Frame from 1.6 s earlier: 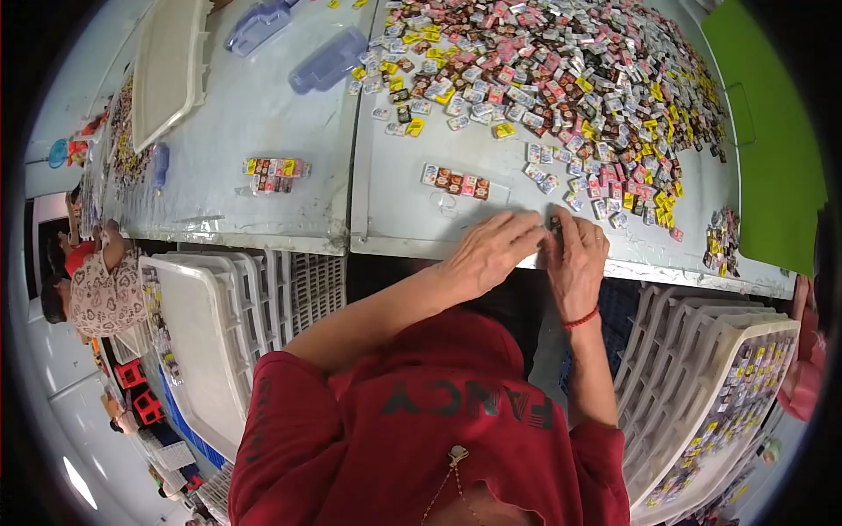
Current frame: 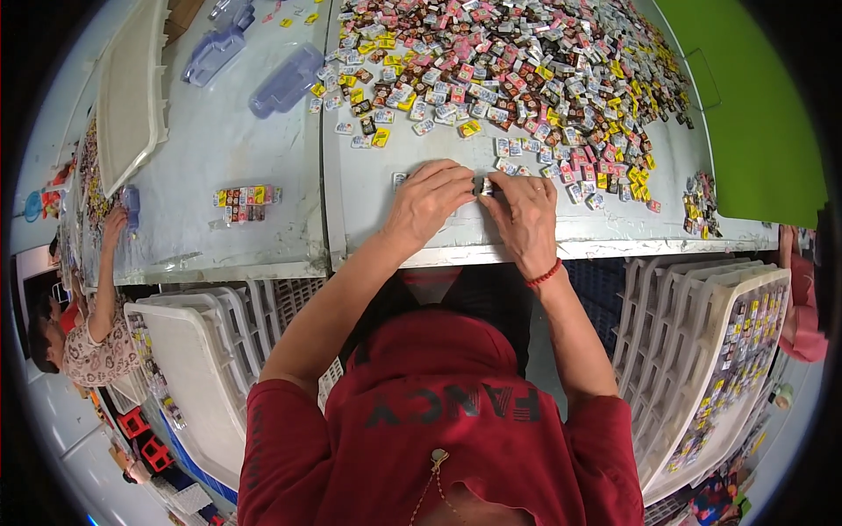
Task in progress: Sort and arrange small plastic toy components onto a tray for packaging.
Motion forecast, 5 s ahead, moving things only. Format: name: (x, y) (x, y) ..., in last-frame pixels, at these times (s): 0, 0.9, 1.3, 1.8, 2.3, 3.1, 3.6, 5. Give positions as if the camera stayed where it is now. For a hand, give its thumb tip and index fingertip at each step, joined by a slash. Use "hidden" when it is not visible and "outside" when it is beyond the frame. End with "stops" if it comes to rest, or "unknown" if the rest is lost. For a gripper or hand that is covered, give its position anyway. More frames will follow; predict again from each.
small black toy carton: (480, 185) (465, 190) (453, 178) stops
small yellow toy carton: hidden (601, 178) (604, 176) (564, 174) (482, 173) (472, 175) stops
left hand: (467, 200)/(469, 185) (456, 205)/(458, 192) (445, 224)/(438, 160) (463, 221)/(464, 170) (461, 219)/(463, 168) (450, 219)/(460, 166) (464, 216)/(469, 167) (514, 198)/(532, 187)
right hand: (486, 199)/(493, 178) (593, 190)/(597, 187) (601, 180)/(608, 166) (557, 180)/(565, 165) (487, 180)/(490, 175) (470, 196)/(473, 172) (550, 199)/(555, 179) (564, 193)/(570, 180)

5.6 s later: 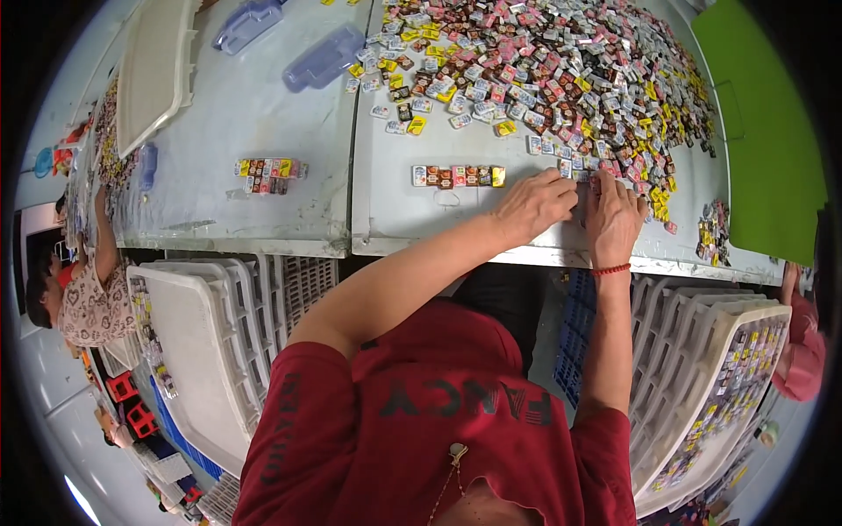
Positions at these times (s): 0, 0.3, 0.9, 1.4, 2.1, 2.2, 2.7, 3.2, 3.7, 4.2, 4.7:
small white and blue toy carton: (524, 207) (504, 206) (453, 205) (466, 199) (462, 194) (462, 196) (461, 195) (461, 195) (461, 195) hidden hidden
small pink toy carton: (595, 183) hidden hidden hidden (472, 190) (472, 190) (473, 189) hidden hidden hidden (461, 196)
left hand: (563, 215)/(568, 203) (567, 211)/(569, 199) (453, 215)/(455, 199) (450, 207)/(458, 195) (460, 210)/(457, 196) (456, 212)/(453, 199) (452, 212)/(452, 200) (452, 209)/(448, 197) (452, 210)/(452, 201) (447, 222)/(449, 207) (442, 220)/(450, 206)
right hand: (597, 188)/(601, 174) (594, 190)/(598, 173) (567, 195)/(570, 182) (475, 208)/(475, 192) (480, 208)/(477, 194) (479, 207)/(476, 194) (482, 206)/(478, 194) (481, 204)/(476, 186) (477, 207)/(471, 190) (485, 214)/(465, 191) (472, 209)/(472, 185)

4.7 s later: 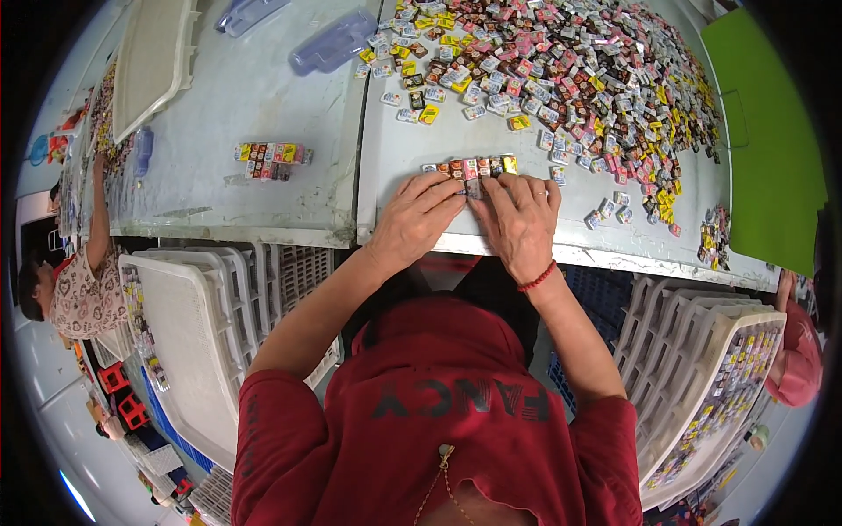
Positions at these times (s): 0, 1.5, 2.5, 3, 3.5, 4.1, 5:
clear blister tray with colorful toy pieces: (470, 174) (470, 174) (475, 172) (472, 171) (472, 170) (466, 170) (279, 147)
small yellow toy carton: (509, 164) (509, 164) (509, 164) (509, 164) (509, 164) (504, 161) (299, 147)
small white and blue toy carton: hidden (502, 190) (490, 186) (487, 185) (486, 184) hidden hidden
left hand: (451, 213)/(460, 199) (474, 215)/(482, 193) (453, 180)/(454, 158) (460, 173)/(453, 157) (456, 160)/(452, 153) (415, 167)/(413, 152) (246, 136)/(247, 133)
right hand: (483, 203)/(485, 178) (505, 205)/(511, 192) (485, 207)/(487, 188) (482, 206)/(485, 187) (481, 205)/(483, 186) (521, 167)/(533, 153) (321, 140)/(332, 127)

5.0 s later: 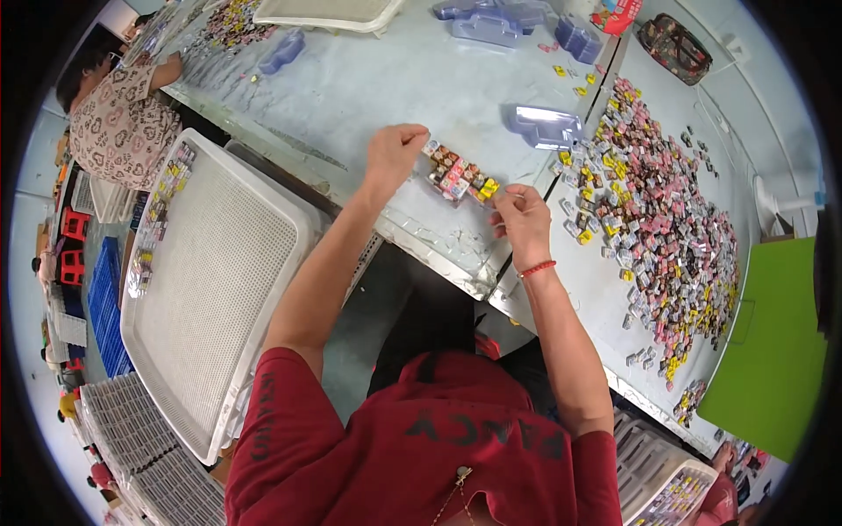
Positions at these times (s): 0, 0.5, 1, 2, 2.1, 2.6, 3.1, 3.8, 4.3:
clear blister tray with colorful toy pieces: (459, 172) (459, 174) (454, 169) (407, 135) (369, 133) (146, 301) (150, 299) (161, 277) (145, 280)
clear blister pack of colorful toy pieces: (457, 180) (454, 178) (451, 176) (400, 149) (361, 147) (149, 302) (153, 301) (164, 278) (148, 281)
left hand: (426, 134)/(421, 130) (418, 156)/(419, 174) (445, 159)/(437, 176) (364, 152)/(369, 146) (321, 153)/(336, 151) (133, 312)/(142, 313) (137, 310)/(142, 313) (147, 299)/(150, 301) (121, 303)/(127, 313)
right hand: (496, 194)/(504, 188) (475, 208)/(492, 149) (467, 206)/(477, 161) (427, 199)/(427, 112) (403, 196)/(405, 102) (410, 224)/(410, 172) (432, 237)/(423, 190) (434, 250)/(421, 208) (407, 260)/(403, 215)

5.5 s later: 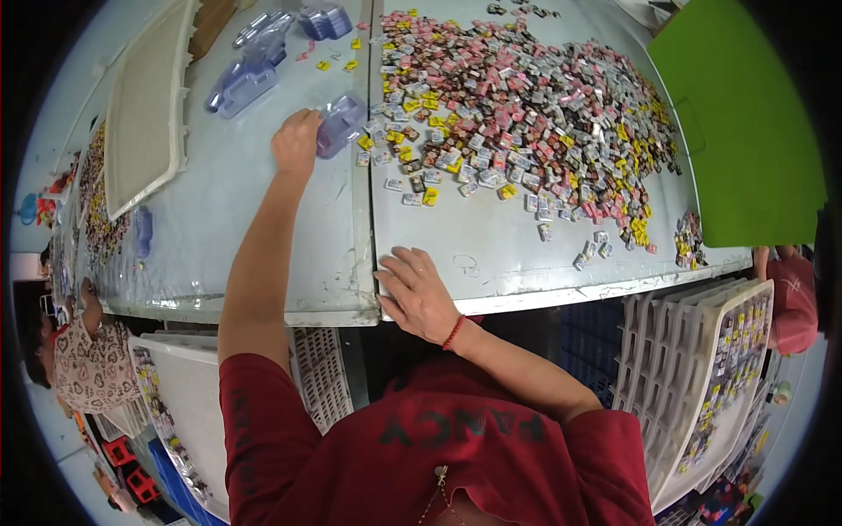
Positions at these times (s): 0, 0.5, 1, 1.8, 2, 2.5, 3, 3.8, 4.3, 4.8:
clear car-shaped blister tray: (339, 124) (326, 119) (318, 109) (435, 225) (468, 259) stops
left hand: (319, 119)/(316, 113) (305, 117)/(300, 117) (292, 113)/(290, 111) (517, 246)/(528, 210) (519, 226)/(536, 192) (497, 195)/(507, 180) (449, 153)/(447, 130) (468, 196)/(449, 159) (472, 278)/(487, 238) (481, 216)/(479, 195)
right hand: (385, 299)/(380, 275) (374, 298)/(371, 280) (373, 296)/(370, 281) (546, 209)/(572, 190) (534, 201)/(552, 177) (503, 209)/(518, 174) (453, 144)/(453, 117) (529, 170)/(533, 142) (513, 200)/(506, 182) (537, 192)/(536, 182)

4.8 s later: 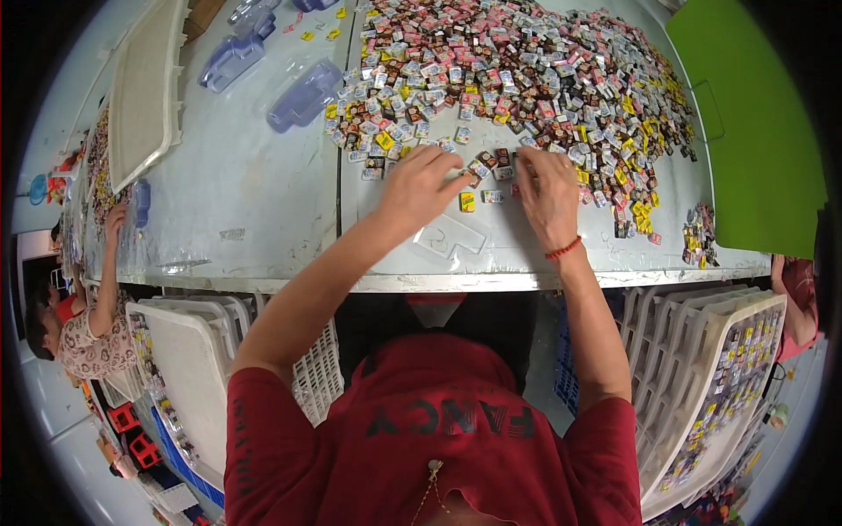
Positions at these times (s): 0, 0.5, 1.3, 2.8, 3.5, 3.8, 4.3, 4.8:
clear car-shaped blister tray: (447, 237) (447, 237) (447, 237) (434, 240) (455, 218) stops
left hand: (458, 187)/(456, 164) (471, 179)/(472, 152) (481, 161)/(483, 143) (439, 262)/(449, 215) (470, 196)/(476, 174) (478, 194)/(482, 169) (446, 187)/(445, 172) (440, 221)/(446, 204)
right hand: (521, 163)/(520, 152) (503, 170)/(502, 151) (498, 161)/(496, 144) (454, 240)/(455, 218) (511, 189)/(523, 177) (514, 194)/(522, 181) (517, 199)/(520, 184) (473, 237)/(474, 219)

